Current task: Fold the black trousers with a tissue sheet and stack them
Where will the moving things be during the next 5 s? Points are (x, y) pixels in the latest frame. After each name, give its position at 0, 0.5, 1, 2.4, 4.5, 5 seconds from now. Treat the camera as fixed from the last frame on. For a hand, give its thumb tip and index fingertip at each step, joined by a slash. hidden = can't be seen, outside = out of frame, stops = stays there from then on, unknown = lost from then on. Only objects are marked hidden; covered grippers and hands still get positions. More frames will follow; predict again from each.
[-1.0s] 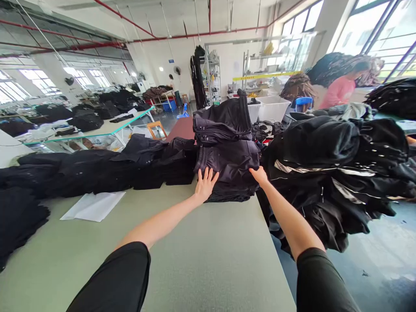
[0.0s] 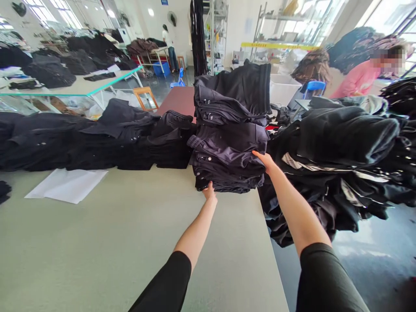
stack of folded black trousers: (229, 159) (228, 162) (221, 176) (224, 175) (224, 176) (225, 180)
left hand: (211, 180)/(212, 183) (210, 183)/(208, 183) (202, 219)/(202, 217) (234, 194)/(241, 172) (234, 197)/(239, 184) (230, 198)/(239, 181)
right hand: (252, 152)/(254, 153) (253, 156)/(253, 159) (247, 163)/(249, 167) (249, 153)/(251, 156) (252, 150)/(249, 156) (261, 215)/(261, 217)

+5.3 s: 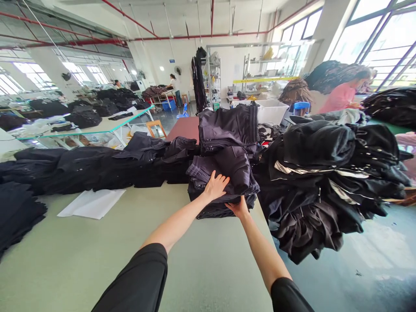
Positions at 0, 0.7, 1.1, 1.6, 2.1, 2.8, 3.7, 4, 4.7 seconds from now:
stack of folded black trousers: (223, 183) (222, 176) (222, 179) (217, 176) (213, 177) (210, 174) (209, 177) (211, 180) (215, 192)
tall stack of folded black trousers: (228, 128) (228, 128) (228, 128) (228, 128) (228, 128) (228, 128) (228, 128) (227, 130) (213, 138)
left hand: (225, 192)/(231, 178) (217, 146)/(222, 136) (225, 160)/(228, 149) (221, 182)/(225, 169) (222, 179)/(221, 170) (221, 177)/(219, 169) (219, 176)/(218, 167) (217, 179)/(219, 167) (223, 141)/(222, 141)
right hand: (240, 190)/(234, 191) (237, 184)/(233, 183) (235, 183)/(231, 180) (237, 182)/(233, 184) (235, 201)/(234, 201) (307, 205)/(303, 207) (295, 148)/(289, 150) (245, 133)/(241, 128) (222, 123)/(221, 125)

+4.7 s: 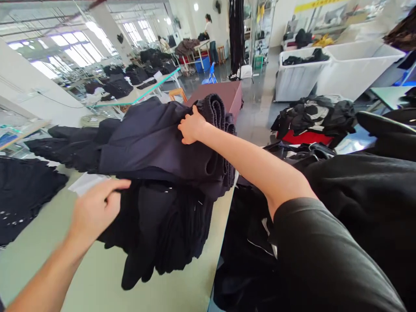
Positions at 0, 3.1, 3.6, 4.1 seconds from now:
tall stack of folded black trousers: (176, 146) (195, 131) (191, 136) (189, 138)
right hand: (173, 128)/(177, 130) (221, 164)/(220, 167) (224, 163)/(222, 163) (171, 109)/(178, 113)

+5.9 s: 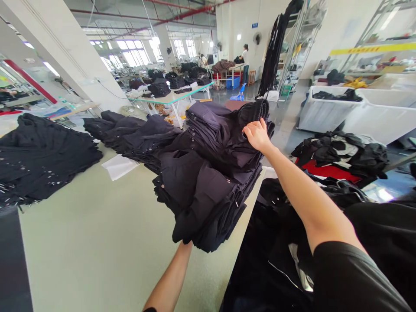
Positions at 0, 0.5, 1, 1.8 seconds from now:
right hand: (245, 126)/(240, 134) (246, 124)/(242, 132) (239, 135)/(240, 134) (240, 148)/(237, 141)

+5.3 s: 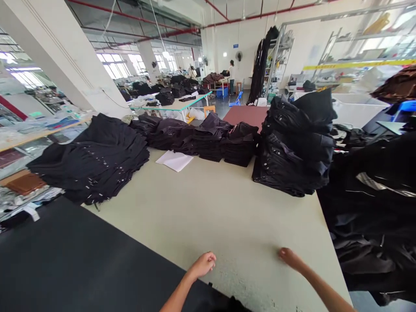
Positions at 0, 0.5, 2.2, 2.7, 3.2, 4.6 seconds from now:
small stack of folded black trousers: (239, 145) (239, 145) (190, 216) (184, 223) (180, 221) (175, 224)
left hand: (214, 263)/(215, 262) (224, 179)/(228, 178) (165, 235)/(168, 234) (205, 198)/(205, 190) (197, 196)/(197, 202) (198, 205)/(204, 194)
right hand: (274, 253)/(282, 257) (243, 214)/(243, 228) (251, 218)/(246, 222) (203, 210)/(201, 204) (208, 208)/(208, 210) (202, 212)/(206, 207)

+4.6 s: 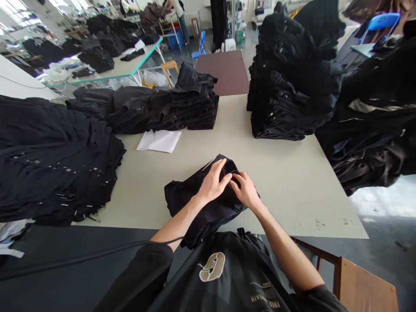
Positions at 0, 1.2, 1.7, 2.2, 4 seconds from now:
small stack of folded black trousers: (207, 202) (207, 203) (214, 183) hidden (231, 136)
right hand: (230, 181)/(229, 175) (250, 198)/(242, 202) (255, 171)/(247, 172) (266, 188)/(265, 190) (265, 188)/(266, 191)

